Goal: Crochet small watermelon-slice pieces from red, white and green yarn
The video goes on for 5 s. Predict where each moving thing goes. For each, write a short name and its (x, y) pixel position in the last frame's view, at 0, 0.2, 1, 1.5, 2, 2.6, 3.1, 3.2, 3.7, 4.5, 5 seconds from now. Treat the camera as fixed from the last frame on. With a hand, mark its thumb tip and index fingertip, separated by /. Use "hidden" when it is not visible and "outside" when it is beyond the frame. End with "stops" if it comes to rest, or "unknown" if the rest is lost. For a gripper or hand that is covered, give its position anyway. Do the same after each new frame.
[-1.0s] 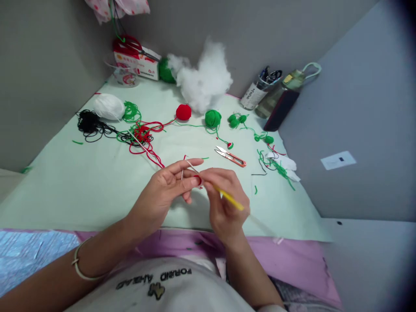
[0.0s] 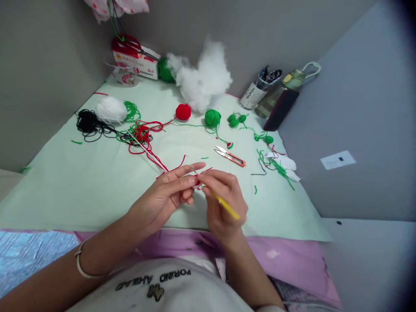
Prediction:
yellow-handled crochet hook: (227, 206) (243, 183) (240, 186) (246, 181) (240, 189) (238, 181) (244, 174) (247, 176) (216, 221) (247, 189) (245, 174)
small red and white crochet piece: (198, 183) (198, 183) (195, 179) (192, 178) (196, 181) (195, 179) (195, 178) (195, 179) (193, 177) (191, 175) (196, 182)
white yarn ball: (111, 110) (115, 116) stops
left hand: (199, 177)/(204, 163) (202, 178)/(204, 160) (200, 177)/(201, 162) (199, 175)/(198, 161) (205, 182)/(196, 154) (201, 177)/(203, 163) (196, 173)/(201, 161) (196, 173)/(200, 163) (199, 176)/(197, 159) (196, 173)/(200, 163) (199, 178)/(202, 163)
right hand: (207, 188)/(198, 179) (221, 178)/(209, 177) (214, 177)/(205, 175) (229, 176)/(216, 176) (212, 182)/(202, 177) (217, 175)/(206, 173) (231, 170)/(219, 175) (229, 173)/(218, 177) (202, 190)/(190, 183) (219, 178)/(208, 173) (231, 173)/(218, 176)

